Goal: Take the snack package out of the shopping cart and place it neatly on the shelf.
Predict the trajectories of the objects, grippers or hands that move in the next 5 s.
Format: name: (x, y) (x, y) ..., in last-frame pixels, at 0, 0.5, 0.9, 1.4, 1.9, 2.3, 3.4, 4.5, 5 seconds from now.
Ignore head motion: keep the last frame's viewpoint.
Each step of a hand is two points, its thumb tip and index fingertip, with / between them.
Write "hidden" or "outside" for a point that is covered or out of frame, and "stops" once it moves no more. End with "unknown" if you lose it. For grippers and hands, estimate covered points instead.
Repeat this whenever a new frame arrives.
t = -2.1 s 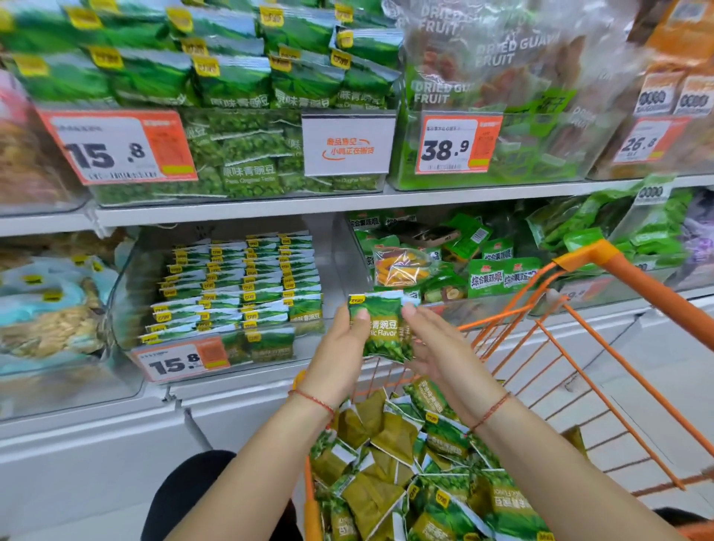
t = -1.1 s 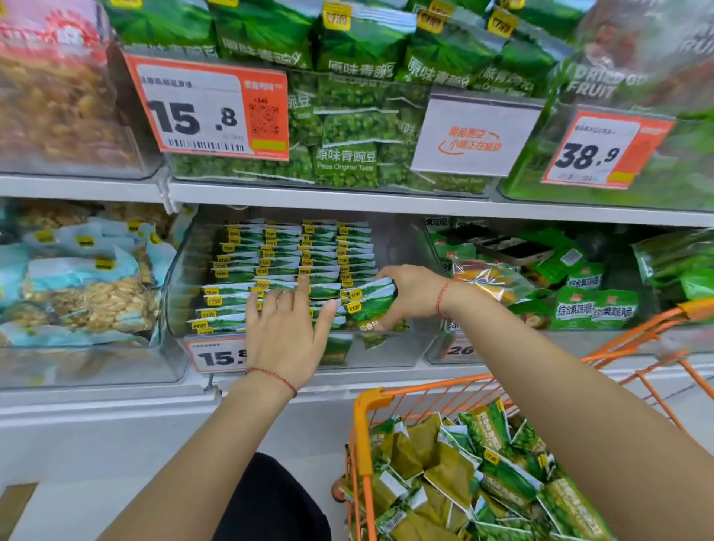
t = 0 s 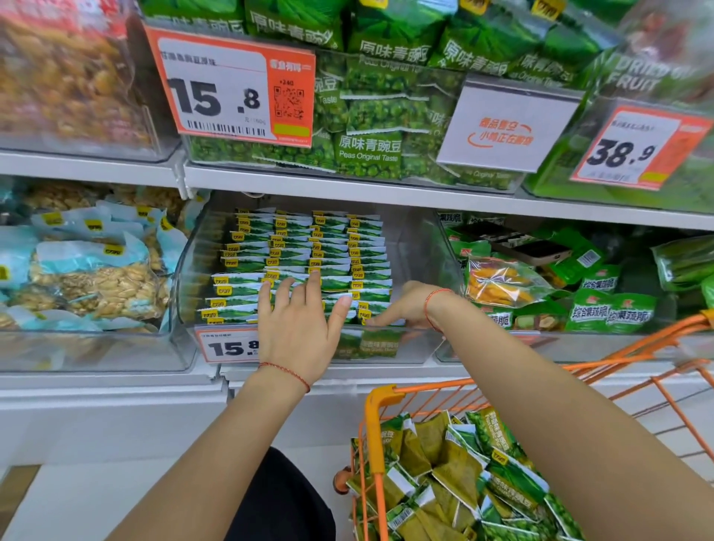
green pea snack packet: hidden hidden hidden hidden hidden hidden hidden (537, 442) (579, 424)
left hand: (345, 290)/(310, 280) (345, 292)/(310, 282) (345, 291)/(310, 284) (346, 293)/(310, 286) (345, 294)/(310, 287) (342, 294)/(310, 291) (343, 298)/(314, 294) (488, 465)/(480, 429) (548, 460)/(538, 444)
right hand: (364, 323)/(396, 295) (361, 320)/(387, 302) (375, 324)/(403, 314) (361, 319)/(389, 311) (370, 313)/(375, 306) (385, 235)/(381, 255) (414, 231)/(399, 255) (548, 453)/(549, 450) (580, 411)/(575, 409)

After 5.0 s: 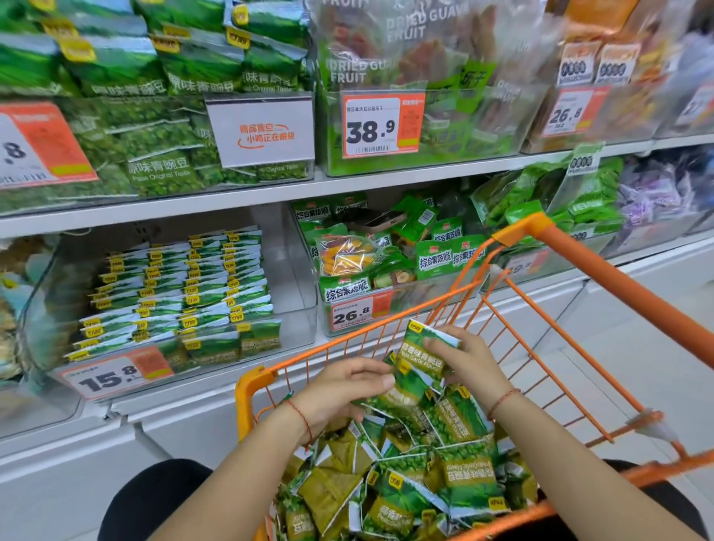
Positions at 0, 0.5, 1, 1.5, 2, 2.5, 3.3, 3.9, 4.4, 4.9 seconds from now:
green pea snack packet: (425, 349) (425, 363) (433, 358) (429, 352) (415, 358) (348, 317) (399, 332) (409, 344) hidden hidden
green pea snack packet: hidden hidden hidden (369, 366) (384, 369) (335, 336) (395, 348) hidden hidden hidden
green pea snack packet: (399, 503) (399, 503) (399, 503) (399, 503) (399, 503) (399, 503) (395, 510) (368, 354) (373, 356) (357, 351)
left hand: (393, 383)/(392, 375) (397, 432)/(409, 406) (422, 459)/(411, 423) (390, 367)/(374, 350) (408, 357)/(387, 353) (327, 313)/(308, 282) (427, 490)/(380, 479) (370, 348)/(359, 332) (379, 337)/(366, 302) (363, 352)/(347, 314)
right hand: (422, 338)/(422, 339) (422, 344)/(431, 336) (433, 338)/(444, 328) (424, 335)/(443, 342) (404, 336)/(416, 358) (322, 351)/(322, 334) (390, 334)/(401, 321) (393, 339)/(410, 332) (390, 322)/(386, 317) (343, 374)/(348, 331)

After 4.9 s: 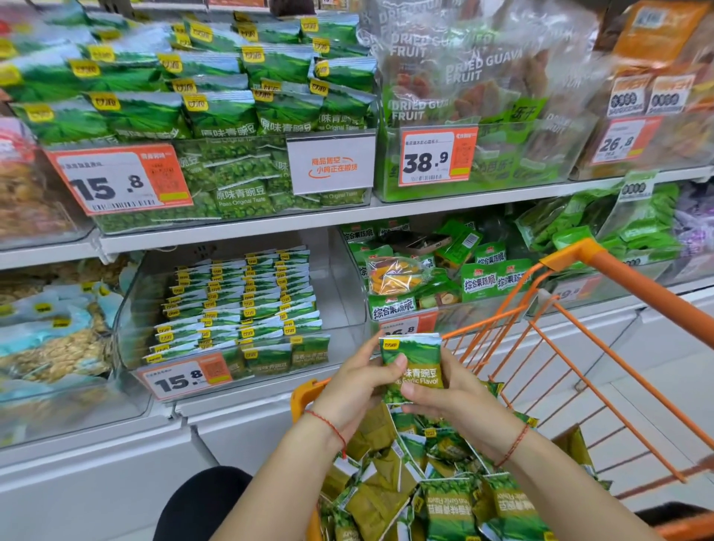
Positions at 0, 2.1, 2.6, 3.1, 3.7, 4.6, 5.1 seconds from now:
green pea snack packet: (412, 367) hidden (320, 266) stops
green pea snack packet: hidden hidden hidden hidden (510, 492) (489, 422) (479, 388)
right hand: (398, 389)/(400, 348) (356, 278)/(352, 270) (357, 280)/(352, 271) (358, 282)/(353, 274) (415, 326)/(410, 326) (517, 490)/(523, 465) (467, 387)/(474, 361)

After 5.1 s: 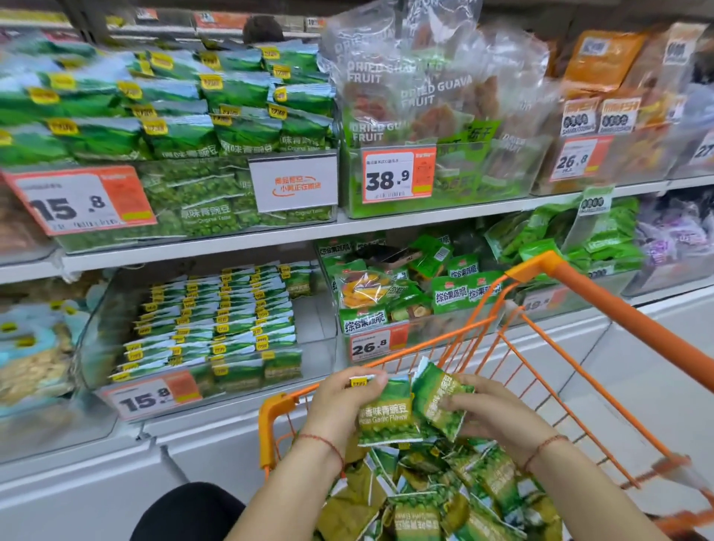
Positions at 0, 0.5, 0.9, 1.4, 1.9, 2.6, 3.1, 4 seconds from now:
green pea snack packet: (440, 399) (403, 399) hidden hidden hidden hidden hidden hidden
green pea snack packet: (385, 409) (377, 400) (435, 389) (445, 388) (440, 388) (424, 373) (412, 382) hidden
green pea snack packet: (416, 518) (416, 518) (416, 518) (413, 517) (402, 376) hidden hidden hidden
green pea snack packet: hidden hidden hidden hidden hidden (414, 405) (393, 399) (399, 382)
left hand: (392, 379)/(388, 375) (378, 363)/(378, 367) (404, 424)/(401, 416) (414, 509)/(414, 460) (399, 380)/(379, 360) (409, 389)/(421, 388) (364, 363)/(381, 368) (395, 370)/(376, 340)
right hand: (433, 399)/(443, 373) (392, 392)/(386, 393) (420, 383)/(444, 371) (436, 389)/(434, 389) (429, 394)/(450, 378) (430, 394)/(424, 372) (399, 410)/(405, 375) (392, 395)/(399, 372)

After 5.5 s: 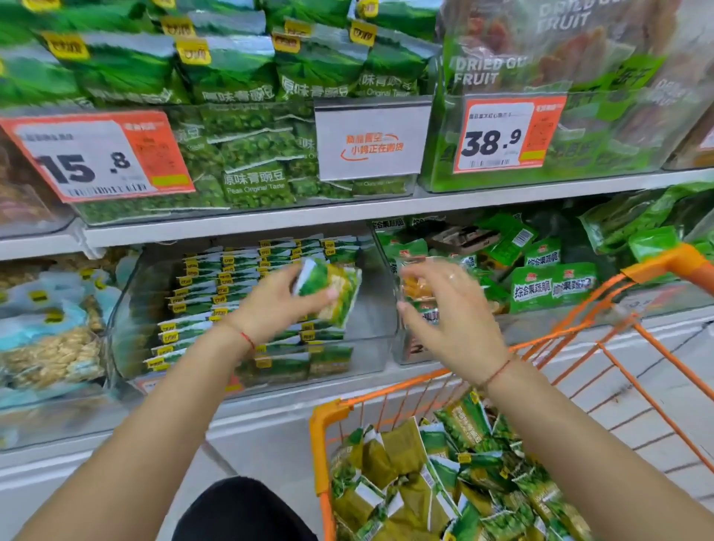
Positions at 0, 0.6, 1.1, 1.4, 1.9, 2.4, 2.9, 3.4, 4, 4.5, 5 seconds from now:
green pea snack packet: (329, 292) (349, 266) (349, 276) (350, 279) (350, 276) (355, 281) stops
green pea snack packet: hidden hidden hidden hidden hidden hidden hidden (460, 437) (437, 430) (449, 419) (470, 413)
green pea snack packet: hidden hidden hidden hidden hidden hidden hidden (505, 439) (487, 430) (480, 438) (519, 424)
left hand: (342, 291)/(333, 286) (359, 270)/(337, 258) (351, 281)/(345, 257) (345, 290)/(329, 236) (350, 275)/(327, 233) (420, 391)/(420, 394) (354, 459)/(371, 432) (465, 423)/(446, 421) (453, 380)/(448, 389) (497, 443)/(472, 410) (475, 424)/(479, 403)
right hand: (398, 298)/(399, 266) (389, 281)/(382, 263) (391, 281)/(383, 262) (390, 281)/(383, 263) (390, 281)/(383, 263) (468, 385)/(465, 388) (426, 497)/(423, 443) (508, 441)/(506, 409) (510, 465)/(478, 429) (491, 445)/(487, 397) (521, 416)/(518, 401)

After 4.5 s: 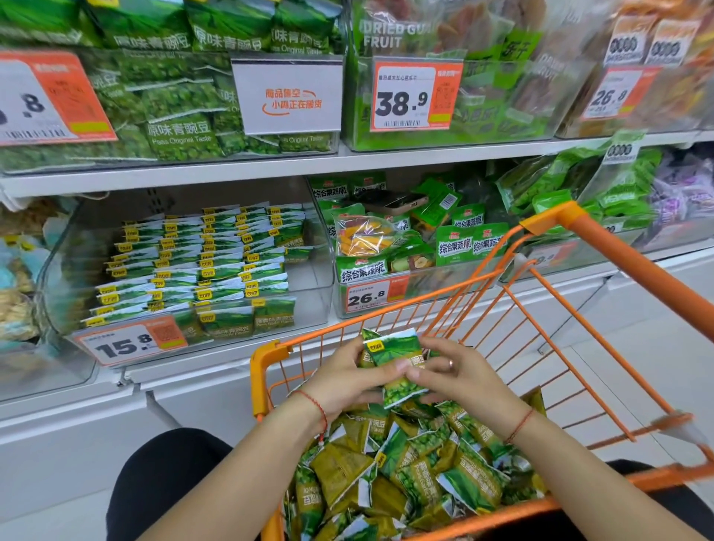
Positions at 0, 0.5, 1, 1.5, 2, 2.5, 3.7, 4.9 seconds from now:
green pea snack packet: (373, 351) (389, 344) (407, 360) (412, 347) (415, 334) (332, 313) (304, 252) (295, 257)
green pea snack packet: (398, 365) (436, 356) (435, 357) hidden hidden hidden hidden hidden
left hand: (409, 364)/(395, 345) (393, 352)/(397, 335) (411, 355)/(379, 341) (399, 355)/(390, 362) (405, 340)/(379, 321) (353, 342)/(343, 286) (292, 260)/(283, 225) (324, 400)/(334, 384)
right hand: (405, 366)/(408, 333) (436, 348)/(438, 339) (405, 367)/(411, 347) (408, 344)/(412, 341) (412, 335)/(422, 321) (330, 312)/(336, 279) (331, 247)/(320, 237) (420, 392)/(430, 373)

